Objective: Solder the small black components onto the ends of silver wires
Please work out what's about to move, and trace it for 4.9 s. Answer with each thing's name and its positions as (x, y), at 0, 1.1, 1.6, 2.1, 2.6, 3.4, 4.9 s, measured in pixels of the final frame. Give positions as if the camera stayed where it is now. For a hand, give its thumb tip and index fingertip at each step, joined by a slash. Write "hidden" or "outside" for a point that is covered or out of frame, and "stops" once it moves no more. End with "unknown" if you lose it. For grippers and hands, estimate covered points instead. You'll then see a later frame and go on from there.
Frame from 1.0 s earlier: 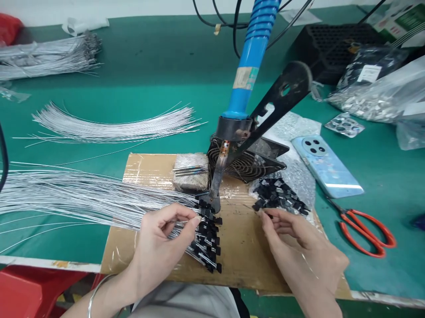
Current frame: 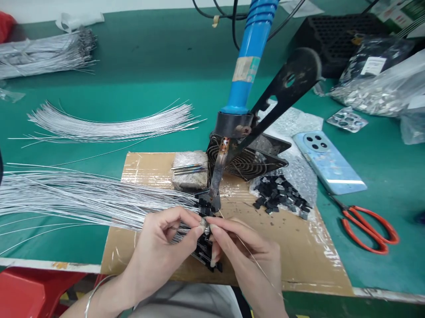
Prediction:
thin solder wire: (256, 261) (242, 231) (252, 261) (257, 251) (258, 249) (257, 248) (253, 250)
silver wire leads: (185, 227) (187, 218) (188, 211) (188, 206) stops
small black component: (207, 226) (208, 217) (209, 208) (210, 204) stops
left hand: (201, 226)/(204, 237) (204, 216)/(204, 224) (205, 209)/(206, 216) (204, 203)/(207, 210) stops
right hand: (212, 226)/(207, 222) (247, 229)/(240, 236) (228, 224)/(231, 241) (229, 214)/(235, 234) (229, 212)/(235, 232) (227, 212)/(234, 231) (224, 218)/(231, 232)

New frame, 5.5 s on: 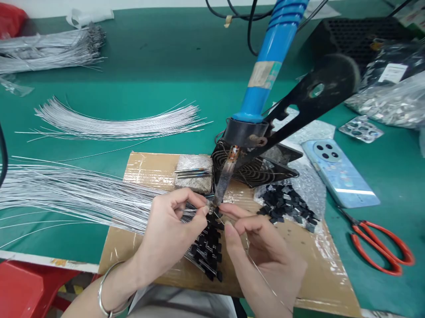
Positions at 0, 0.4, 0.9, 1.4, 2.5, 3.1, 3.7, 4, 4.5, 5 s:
silver wire leads: (190, 210) (191, 211) (190, 211) (191, 211) (191, 213) (191, 213) (190, 213) (190, 214) (180, 217) hidden
small black component: (213, 208) (214, 210) (214, 210) (213, 210) (214, 211) (214, 212) (213, 212) (212, 213) (204, 217) hidden
left hand: (206, 210)/(208, 215) (207, 211)/(209, 217) (206, 210)/(208, 217) (206, 210)/(208, 218) (207, 211)/(209, 219) (207, 213)/(210, 220) (207, 212)/(209, 220) (206, 213)/(208, 220) (192, 216)/(194, 223) (145, 164)/(151, 160)
right hand: (226, 226)/(231, 241) (226, 226)/(232, 241) (224, 226)/(229, 239) (224, 224)/(228, 237) (221, 225)/(226, 235) (221, 225)/(225, 234) (221, 226)/(224, 234) (223, 225)/(224, 236) (365, 239)/(311, 219) unknown

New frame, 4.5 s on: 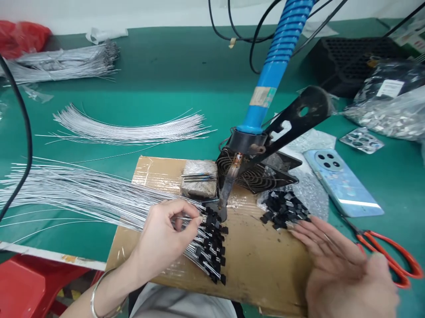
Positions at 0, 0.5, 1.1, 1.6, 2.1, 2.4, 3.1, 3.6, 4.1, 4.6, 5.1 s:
silver wire leads: hidden hidden (145, 137) (141, 145) (86, 167) (101, 184) (119, 197) (190, 243) (193, 239) stops
left hand: (197, 218)/(199, 225) (154, 167)/(159, 164) (147, 136)/(151, 134) (158, 141)/(159, 147) (139, 193)/(131, 200) (148, 219)/(142, 229) (174, 232)/(168, 241) (210, 246)/(204, 258) (211, 241)/(206, 253) (211, 238)/(209, 252) (211, 235)/(205, 246)

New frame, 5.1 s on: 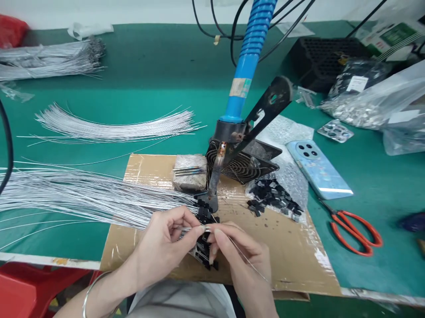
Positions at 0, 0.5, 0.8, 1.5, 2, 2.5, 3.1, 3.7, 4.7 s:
thin solder wire: (244, 257) (243, 253) (242, 251) stops
right hand: (215, 230)/(207, 228) (212, 231)/(205, 231) (213, 231)/(207, 234) (215, 230)/(207, 236) (215, 227)/(207, 230) (211, 230)/(205, 231) (213, 231)/(209, 238) (215, 231)/(209, 237) (216, 226)/(208, 233)

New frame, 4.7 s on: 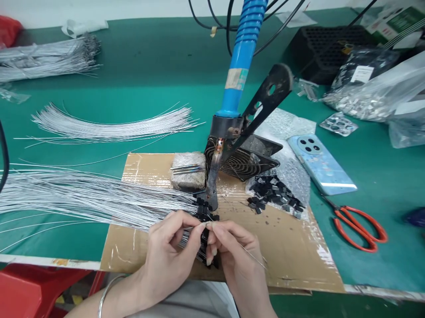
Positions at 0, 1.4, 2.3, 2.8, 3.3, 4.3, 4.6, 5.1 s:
thin solder wire: (243, 247) (298, 257) (270, 248) (256, 250) (255, 253) (246, 248) (247, 257) (250, 250)
silver wire leads: (186, 228) (186, 219) (185, 220) (185, 220) (186, 221) (186, 214) (186, 212) (186, 207)
small black component: hidden (256, 208) (229, 216) (210, 219) (208, 219) (206, 212) (208, 208) (208, 204)
left hand: (196, 226)/(200, 238) (196, 217)/(199, 220) (198, 218)/(200, 226) (199, 218)/(201, 228) (201, 219)/(204, 230) (200, 212)/(202, 220) (200, 208)/(204, 218) (200, 204)/(204, 214)
right hand: (215, 224)/(207, 232) (259, 209)/(265, 212) (231, 215)/(231, 212) (218, 217)/(214, 216) (216, 220)/(210, 216) (239, 223)/(238, 245) (230, 223)/(230, 242) (228, 216)/(231, 236)

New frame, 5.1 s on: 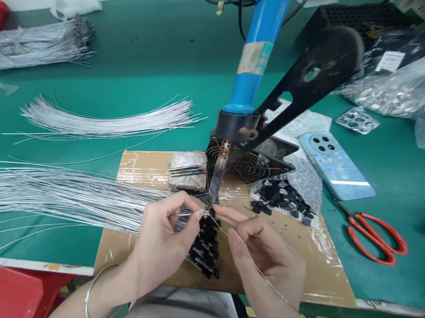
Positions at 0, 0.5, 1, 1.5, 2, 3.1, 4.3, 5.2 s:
thin solder wire: (256, 269) (259, 260) (258, 261) (257, 260) (256, 259) (256, 262) (254, 270) (254, 270)
left hand: (200, 211)/(204, 223) (199, 204)/(203, 212) (200, 205)/(204, 214) (197, 206)/(202, 215) (197, 205)/(202, 215) (196, 206)/(201, 216) stops
right hand: (230, 226)/(235, 250) (230, 219)/(235, 241) (230, 219)/(236, 242) (229, 218)/(234, 239) (227, 220)/(231, 239) (223, 221)/(229, 237) (223, 222)/(224, 238) (222, 223)/(224, 240)

